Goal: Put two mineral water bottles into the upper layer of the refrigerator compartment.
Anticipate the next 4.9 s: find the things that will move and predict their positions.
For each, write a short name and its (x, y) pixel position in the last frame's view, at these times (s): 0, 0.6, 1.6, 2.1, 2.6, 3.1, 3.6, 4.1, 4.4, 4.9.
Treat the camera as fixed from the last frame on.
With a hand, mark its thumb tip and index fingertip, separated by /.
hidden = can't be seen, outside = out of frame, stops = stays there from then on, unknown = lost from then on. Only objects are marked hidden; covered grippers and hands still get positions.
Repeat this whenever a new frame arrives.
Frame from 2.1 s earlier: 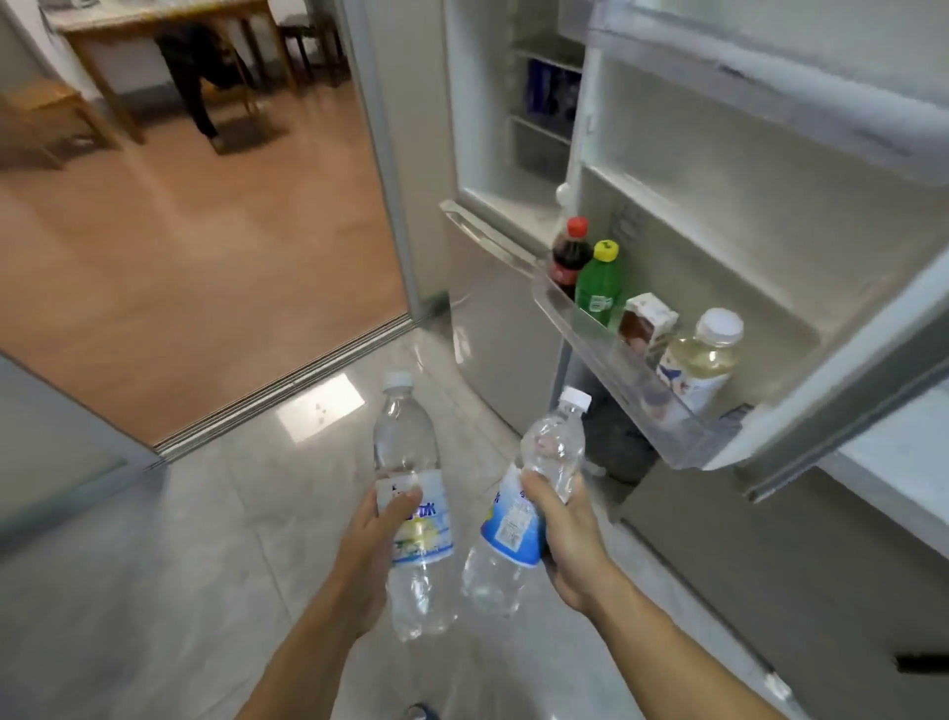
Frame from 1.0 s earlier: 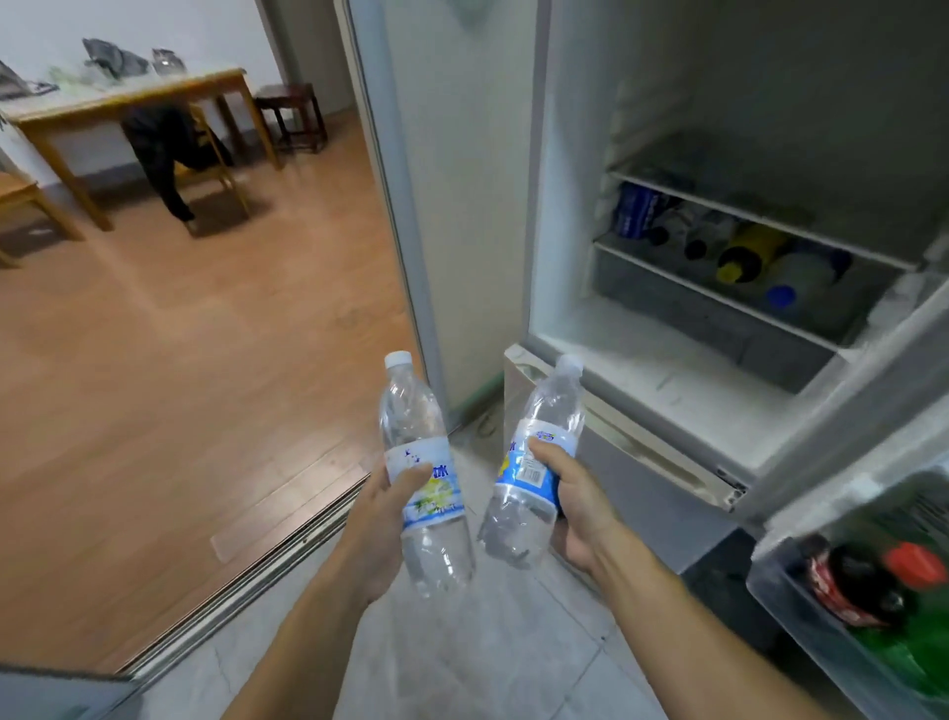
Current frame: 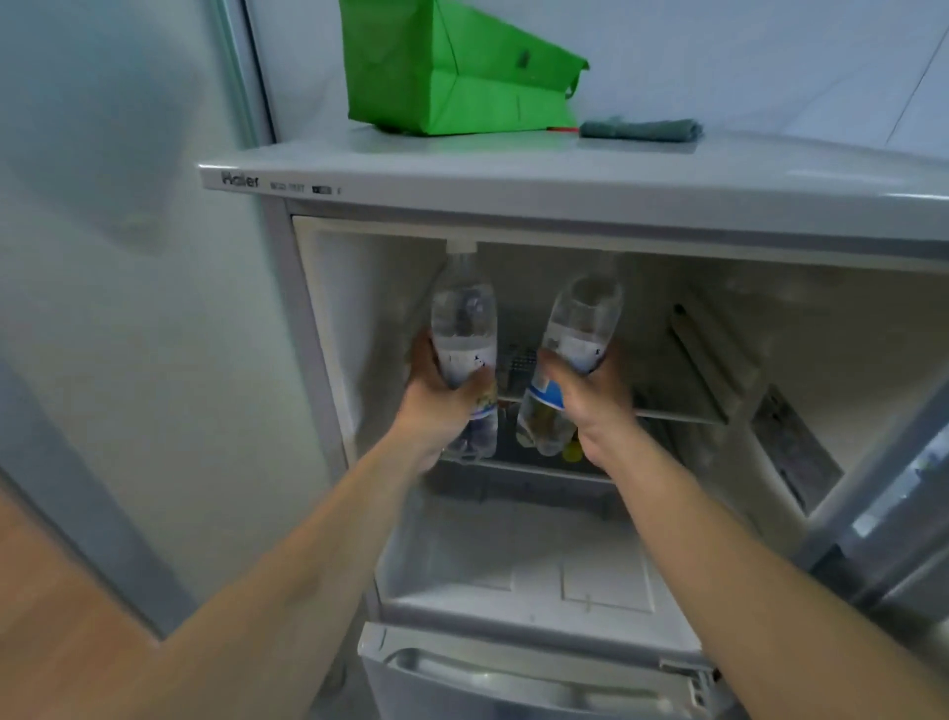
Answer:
clear water bottle with pale label: (464, 353) (467, 300) (461, 289) (463, 272) stops
clear water bottle with blue label: (571, 359) (519, 298) (505, 287) (502, 273) (501, 277) (513, 274) stops
left hand: (491, 368)/(452, 338) (495, 301)/(451, 267) (476, 319)/(453, 297) (478, 315)/(465, 301) (477, 316)/(468, 307) (484, 310)/(470, 298) (489, 311)/(490, 308) (481, 311)/(478, 307) (465, 301)/(458, 287) (466, 290)/(475, 301)
right hand: (536, 353)/(562, 333) (485, 301)/(530, 270) (502, 309)/(518, 294) (492, 301)/(513, 288) (483, 304)/(509, 283) (496, 297)/(521, 284) (492, 299)/(525, 276) (514, 281)/(523, 275) (485, 318)/(484, 321) (464, 320)/(471, 324)

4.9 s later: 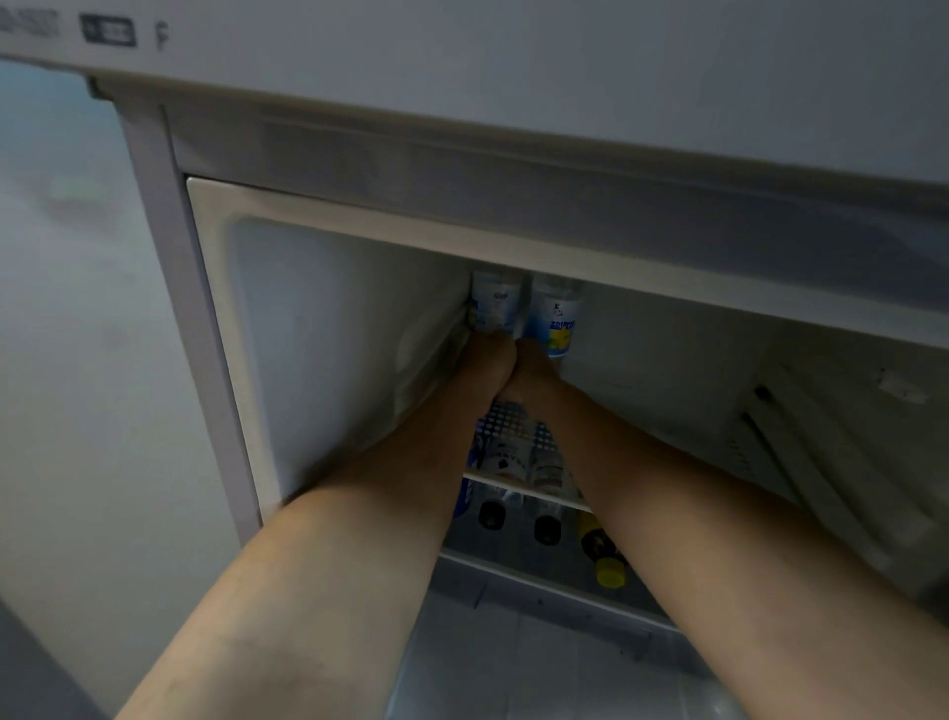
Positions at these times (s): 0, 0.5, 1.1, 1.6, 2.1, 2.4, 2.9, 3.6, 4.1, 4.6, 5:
left hand: (493, 335)/(503, 352) (481, 347)/(493, 362) (468, 377)/(484, 370) (459, 464)/(483, 452) outside outside unknown
right hand: (484, 371)/(493, 378) (529, 364)/(534, 372) (527, 359)/(560, 344) (593, 398)/(599, 382) outside outside unknown

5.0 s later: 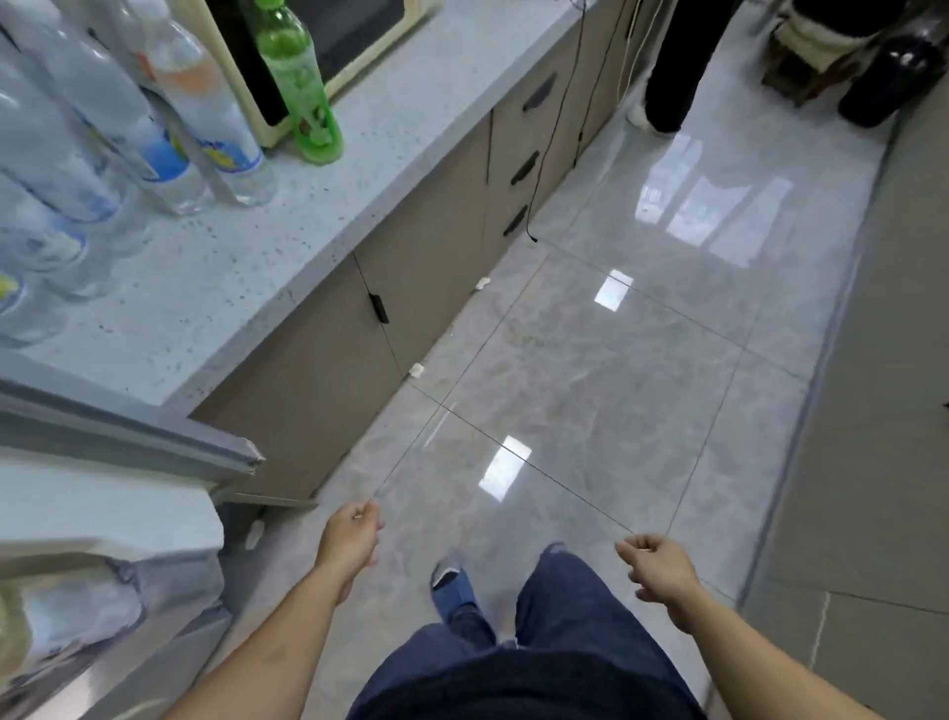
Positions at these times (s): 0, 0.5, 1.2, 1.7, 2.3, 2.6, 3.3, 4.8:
clear water bottle with pale label: (33, 235) (33, 235) (33, 235) (33, 235) (58, 244) (84, 258) (106, 282) outside
clear water bottle with pale label: (62, 166) (62, 166) (62, 166) (62, 166) (97, 170) (133, 178) (172, 193) (342, 612)
left hand: (371, 505)/(381, 521) (364, 475)/(377, 485) (204, 286)/(193, 287) outside outside (2, 143)/outside (125, 216)/(59, 225) outside
right hand: (620, 549)/(622, 558) (551, 362)/(561, 366) (242, 212)/(236, 206) outside outside (20, 92)/(7, 72) (152, 202)/(147, 161) (355, 670)/(336, 666)

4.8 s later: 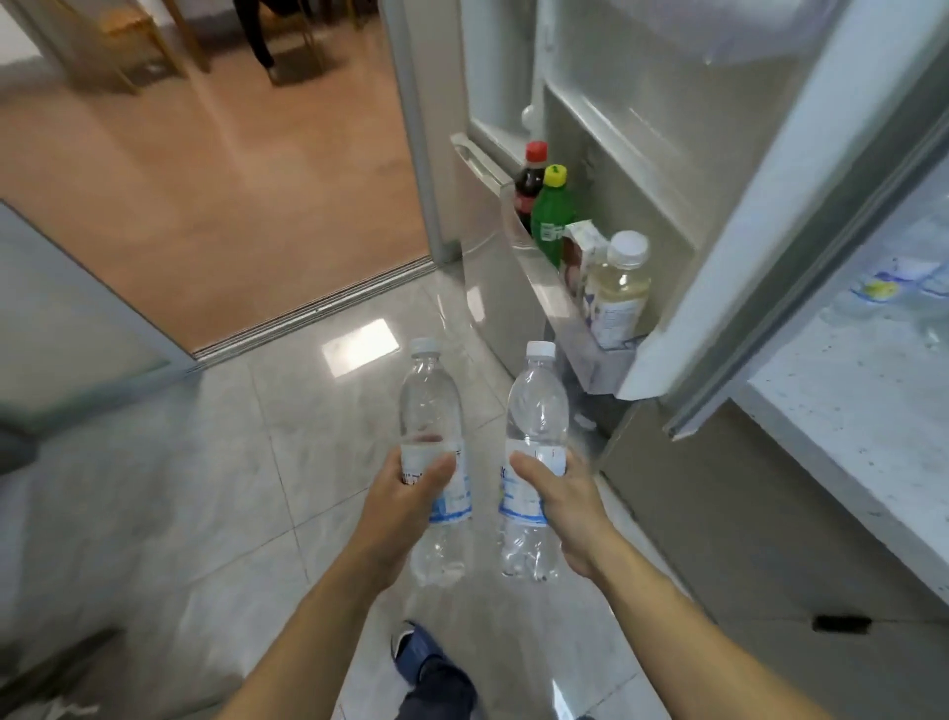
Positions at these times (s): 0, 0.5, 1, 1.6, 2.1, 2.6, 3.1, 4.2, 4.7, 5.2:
clear water bottle with pale label: (433, 463) (247, 355) (266, 233) (318, 125) (382, 11) outside outside outside outside outside
clear water bottle with pale label: (534, 463) (327, 340) (317, 218) (367, 129) (435, 29) outside outside outside outside outside
left hand: (452, 455)/(442, 442) (251, 343)/(253, 339) (274, 223)/(274, 222) (327, 123)/(331, 121) (388, 8)/(400, 13) outside outside outside outside outside
right hand: (510, 458)/(514, 447) (299, 338)/(316, 327) (300, 213)/(308, 213) (355, 124)/(373, 135) (433, 29)/(448, 37) outside outside outside outside outside

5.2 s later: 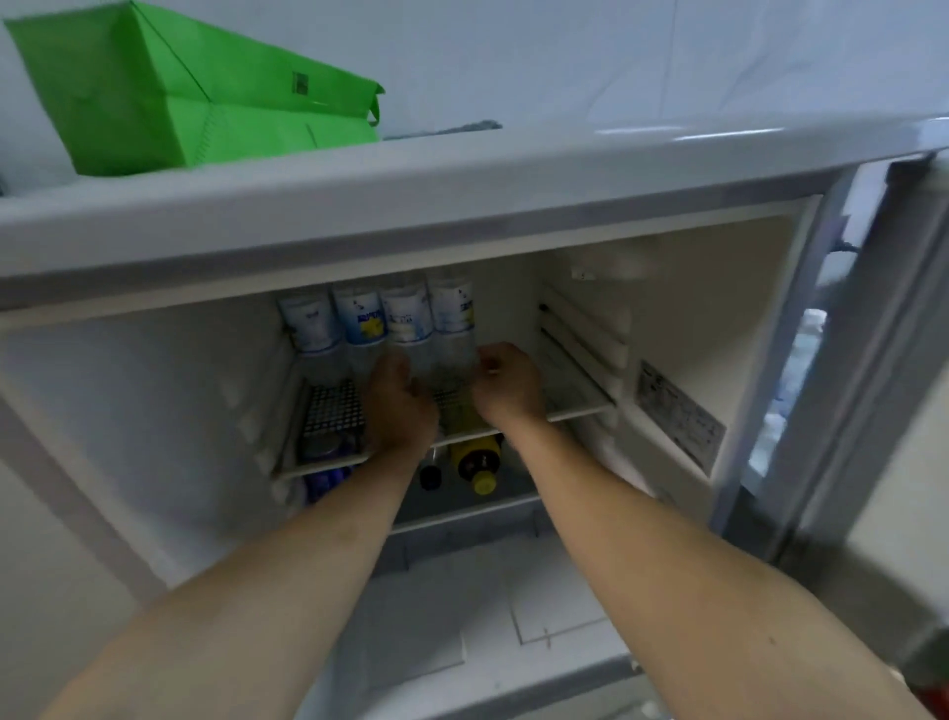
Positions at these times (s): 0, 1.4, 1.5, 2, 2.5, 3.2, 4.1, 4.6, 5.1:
left hand: (410, 381)/(415, 372) outside outside outside outside outside outside outside outside

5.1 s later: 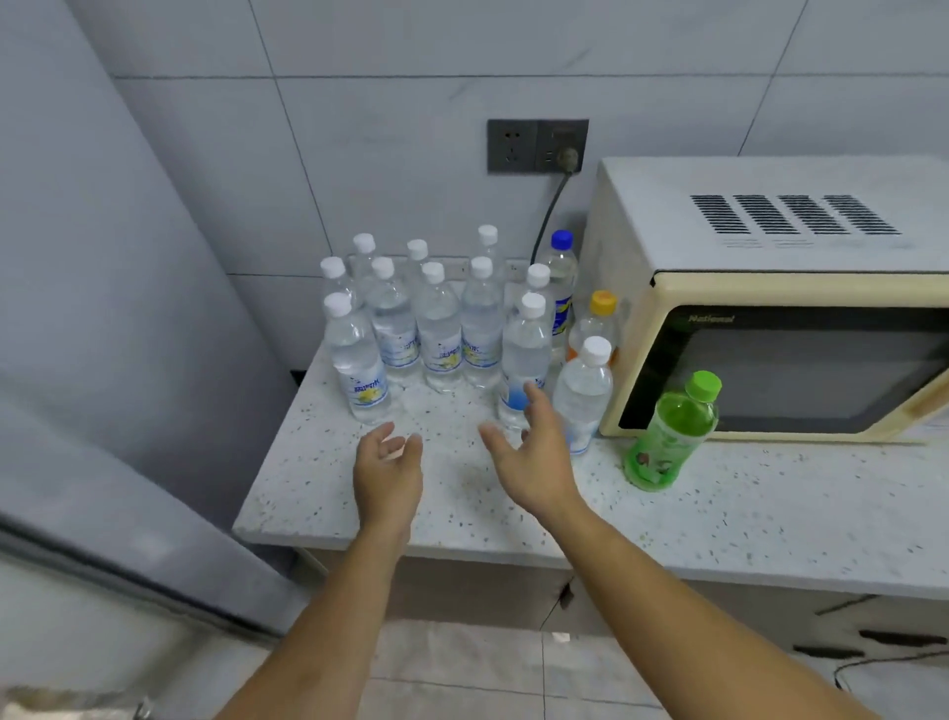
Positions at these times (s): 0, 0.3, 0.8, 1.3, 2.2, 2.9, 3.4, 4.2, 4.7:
clear water bottle with pale label: (357, 361) (357, 361) (349, 351) (386, 406) (399, 448) (421, 691) outside hidden outside
clear water bottle with blue label: (523, 364) (523, 364) (513, 358) (486, 390) (506, 450) (536, 622) outside outside outside
left hand: (413, 434)/(391, 422) (396, 397)/(345, 403) (386, 351)/(336, 359) (418, 408)/(371, 393) (436, 474)/(402, 454) (425, 694)/(438, 673) outside unknown
right hand: (481, 422)/(527, 382) (487, 380)/(546, 378) (480, 367)/(526, 359) (459, 408)/(492, 382) (469, 469)/(504, 434) (523, 638)/(513, 623) outside outside outside

